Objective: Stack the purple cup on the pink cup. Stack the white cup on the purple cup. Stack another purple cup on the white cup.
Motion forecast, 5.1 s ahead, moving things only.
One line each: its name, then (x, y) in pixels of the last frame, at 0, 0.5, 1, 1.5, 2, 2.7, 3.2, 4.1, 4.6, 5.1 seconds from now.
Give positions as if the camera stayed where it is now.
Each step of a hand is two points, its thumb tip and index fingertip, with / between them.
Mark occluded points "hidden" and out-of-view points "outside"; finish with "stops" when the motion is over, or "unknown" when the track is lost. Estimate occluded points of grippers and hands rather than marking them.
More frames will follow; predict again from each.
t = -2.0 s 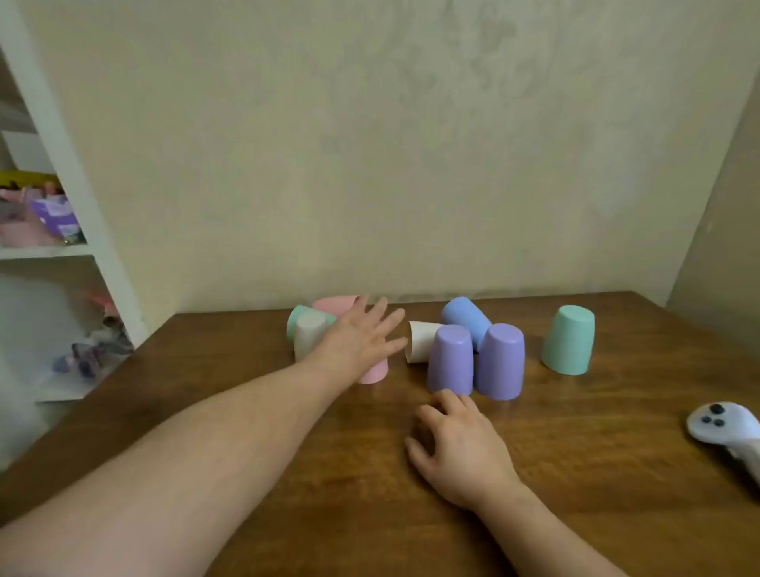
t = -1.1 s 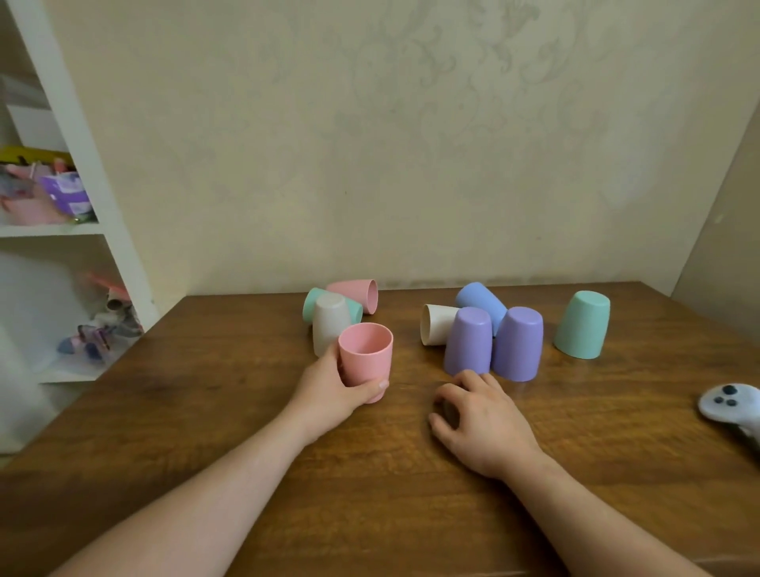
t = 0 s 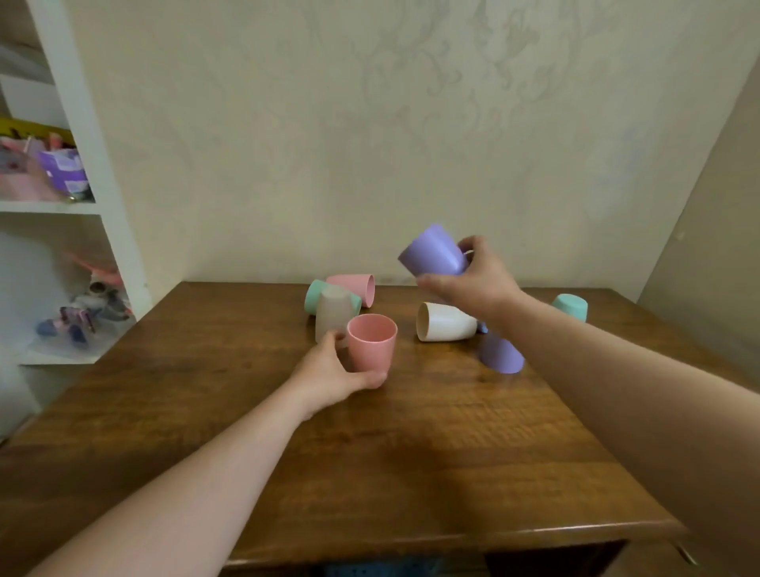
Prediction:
pink plastic cup: (372, 347) (364, 353) (368, 355) (369, 355) (368, 352) (365, 352) (368, 352) (406, 352) (405, 356) (404, 358)
purple plastic cup: (435, 256) (373, 302) (416, 314) stops
white plastic cup: (446, 322) (446, 322) (433, 338) (434, 340) (375, 264) (369, 287) (374, 285) (420, 285) stops
purple plastic cup: (501, 352) (501, 352) (501, 352) (501, 352) (501, 352) (501, 352) (501, 352) (501, 352) (467, 342) (460, 354)
left hand: (390, 374)/(345, 333) (392, 371)/(365, 332) (389, 372)/(358, 336) (391, 372)/(359, 338) (388, 367)/(353, 340) (387, 366)/(358, 335) (386, 367)/(359, 335) (428, 373)/(397, 342) stops
right hand: (420, 279)/(449, 254) (350, 332)/(376, 293) (428, 356)/(419, 294) (440, 356)/(431, 327) (352, 275)/(377, 250) (348, 313)/(371, 277) (356, 311)/(375, 279) (481, 324)/(489, 285) (464, 358)/(469, 318) (445, 377)/(466, 354)

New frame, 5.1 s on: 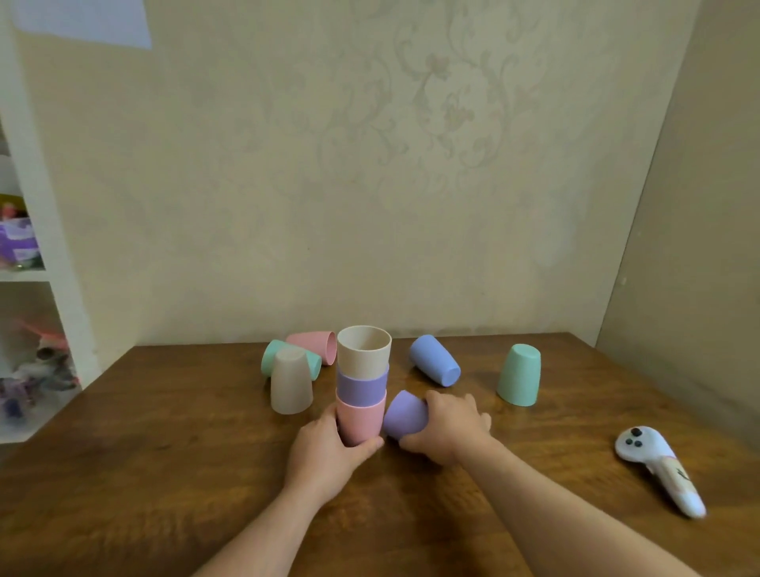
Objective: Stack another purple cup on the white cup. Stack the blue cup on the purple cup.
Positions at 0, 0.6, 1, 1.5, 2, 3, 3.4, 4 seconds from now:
pink plastic cup: (360, 421) (359, 418) (357, 418) (356, 412) (361, 400) stops
purple plastic cup: (408, 418) (382, 273) (360, 313) (361, 320) (364, 312) stops
blue plastic cup: (435, 360) (435, 360) (435, 360) (435, 360) (426, 351) (419, 378) (430, 341) (367, 265)
left hand: (383, 437)/(350, 406) (382, 435)/(349, 396) (378, 433)/(348, 399) (378, 431)/(354, 400) (382, 413)/(351, 383) (382, 412)/(350, 383) (380, 419)/(352, 386) (379, 419)/(352, 386)
right hand: (400, 440)/(423, 413) (365, 281)/(391, 251) (342, 337)/(366, 301) (346, 355)/(371, 308) (424, 362)/(435, 336) (403, 403)/(426, 367) (409, 357)/(435, 329) (348, 285)/(375, 253)

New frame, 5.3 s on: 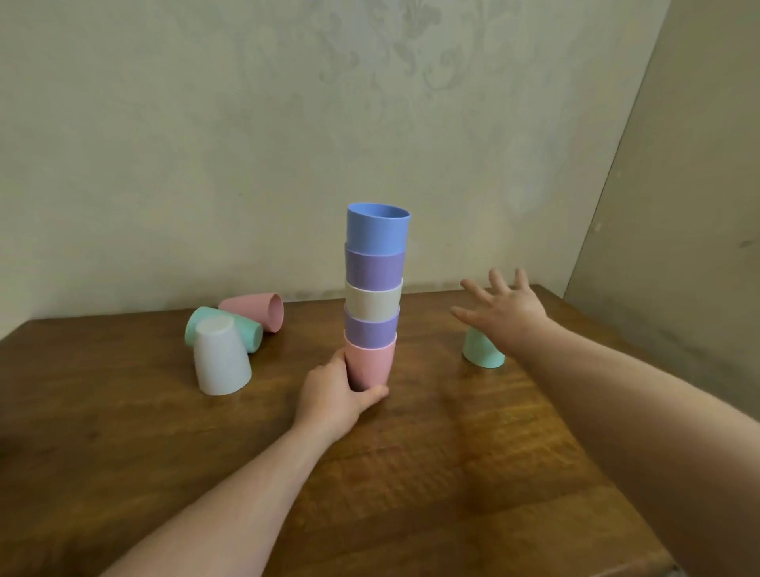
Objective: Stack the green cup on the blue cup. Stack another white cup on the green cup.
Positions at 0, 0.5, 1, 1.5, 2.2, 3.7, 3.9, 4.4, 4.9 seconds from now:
pink plastic cup: (369, 364) (369, 365) (365, 363) (318, 388) (302, 399) (297, 395) stops
green plastic cup: (482, 346) (474, 333) (424, 333) (382, 148) (256, 191) (270, 196) stops
white plastic cup: (221, 355) (221, 355) (221, 355) (221, 355) (221, 355) (241, 374) (222, 358) (187, 330) (241, 60)
left hand: (388, 385)/(353, 355) (388, 386)/(355, 354) (385, 384)/(348, 352) (342, 411)/(308, 376) (323, 422)/(287, 386) (236, 405)/(240, 342) (231, 386)/(204, 331) (206, 328)/(180, 322) (261, 43)/(230, 45)
right hand: (498, 339)/(448, 301) (487, 350)/(473, 309) (403, 346)/(434, 321) (367, 149)/(409, 150) (243, 237)/(296, 206) (272, 418)/(309, 357) (272, 420)/(310, 359) (275, 417)/(310, 359) (263, 421)/(304, 353)

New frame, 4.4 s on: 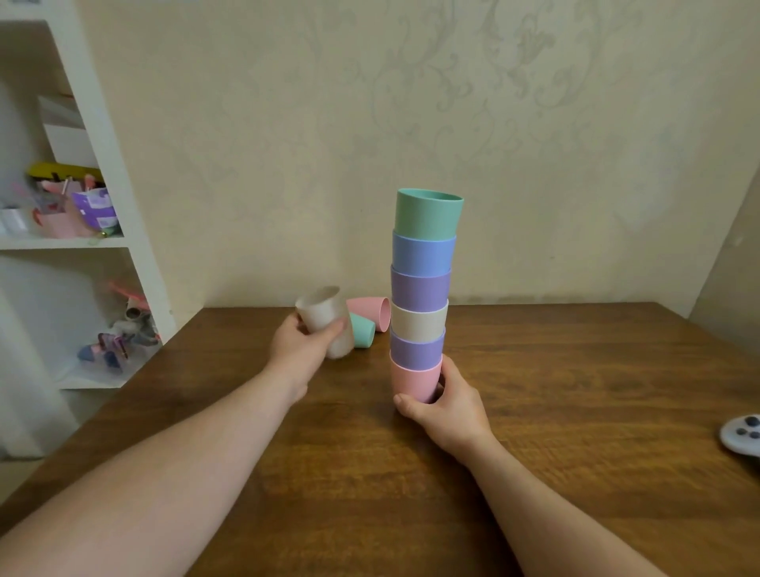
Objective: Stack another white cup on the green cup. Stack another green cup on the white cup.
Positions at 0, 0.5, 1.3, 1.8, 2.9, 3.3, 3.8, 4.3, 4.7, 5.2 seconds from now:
pink plastic cup: (416, 381) (417, 378) (416, 384) (411, 380) (403, 378) (404, 378) (410, 375) (409, 369) (409, 367) (418, 340)
purple plastic cup: (417, 353) (417, 353) (412, 346) (412, 344) (411, 341) (410, 341) (410, 340) (408, 338) (409, 336) (412, 331)
white plastic cup: (418, 325) (418, 325) (418, 325) (418, 325) (418, 325) (418, 325) (418, 325) (418, 325) (418, 325) (417, 293)
white plastic cup: (327, 321) (409, 94) (425, 162) (419, 153) stops
green plastic cup: (359, 331) (359, 331) (359, 331) (359, 331) (326, 354) (323, 343) (375, 57) (424, 72) (409, 101) (405, 112)
left hand: (344, 320)/(322, 314) (432, 102)/(401, 103) (440, 196)/(418, 191) (373, 309)/(353, 293) (346, 358)/(318, 304) (343, 350)/(310, 322) (400, 73)/(352, 56) (446, 103)/(413, 64) (436, 133)/(403, 116) (426, 146)/(404, 135)
right hand: (397, 399)/(424, 354) (390, 400)/(420, 348) (388, 359)/(421, 310) (387, 361)/(420, 307) (385, 357)/(421, 306) (385, 357)/(421, 306) (386, 356)/(417, 307) (384, 354)/(414, 306) (384, 348)/(412, 300) (392, 309)/(413, 279)

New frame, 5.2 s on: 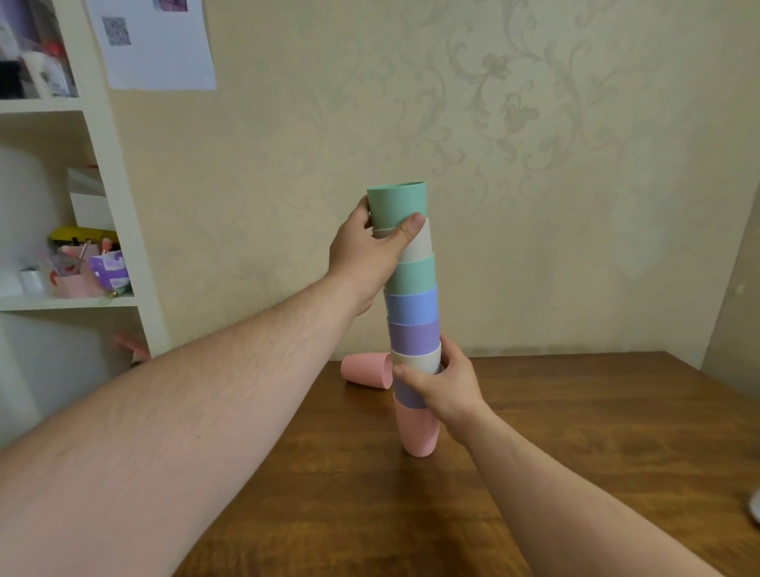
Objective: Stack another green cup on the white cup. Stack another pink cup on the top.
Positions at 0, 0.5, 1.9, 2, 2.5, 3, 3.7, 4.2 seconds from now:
pink plastic cup: (417, 429) (417, 429) (417, 429) (417, 429) (417, 429) (417, 429) (407, 419) (408, 387)
purple plastic cup: (413, 394) (423, 381) (402, 398) (399, 403) (393, 414) (395, 413) (404, 388) (405, 364)
white plastic cup: (416, 364) (430, 354) (411, 369) (407, 374) (401, 382) (402, 382) (403, 363) (405, 340)
purple plastic cup: (414, 338) (414, 338) (414, 338) (414, 338) (414, 338) (414, 338) (401, 335) (403, 315)
blue plastic cup: (412, 307) (412, 307) (412, 307) (412, 307) (412, 307) (412, 307) (399, 306) (402, 288)
green plastic cup: (411, 276) (411, 276) (411, 276) (411, 276) (411, 276) (411, 276) (397, 274) (400, 262)
white plastic cup: (414, 244) (414, 244) (414, 244) (414, 244) (414, 244) (414, 244) (393, 240) (397, 233)
pink plastic cup: (367, 370) (367, 370) (330, 286) (320, 229) (377, 143) (385, 169) (385, 169) (389, 163)
left hand: (420, 219)/(400, 209) (385, 278)/(389, 287) (349, 278)/(316, 271) (334, 210)/(302, 216) (404, 146)/(362, 124) (414, 209)/(376, 188) (411, 412)/(391, 359) (412, 386)/(395, 359)
right hand: (393, 373)/(414, 340) (407, 360)/(427, 332) (389, 386)/(410, 346) (384, 390)/(406, 347) (379, 399)/(404, 350) (378, 398)/(403, 351) (397, 434)/(411, 384) (398, 400)/(410, 372)

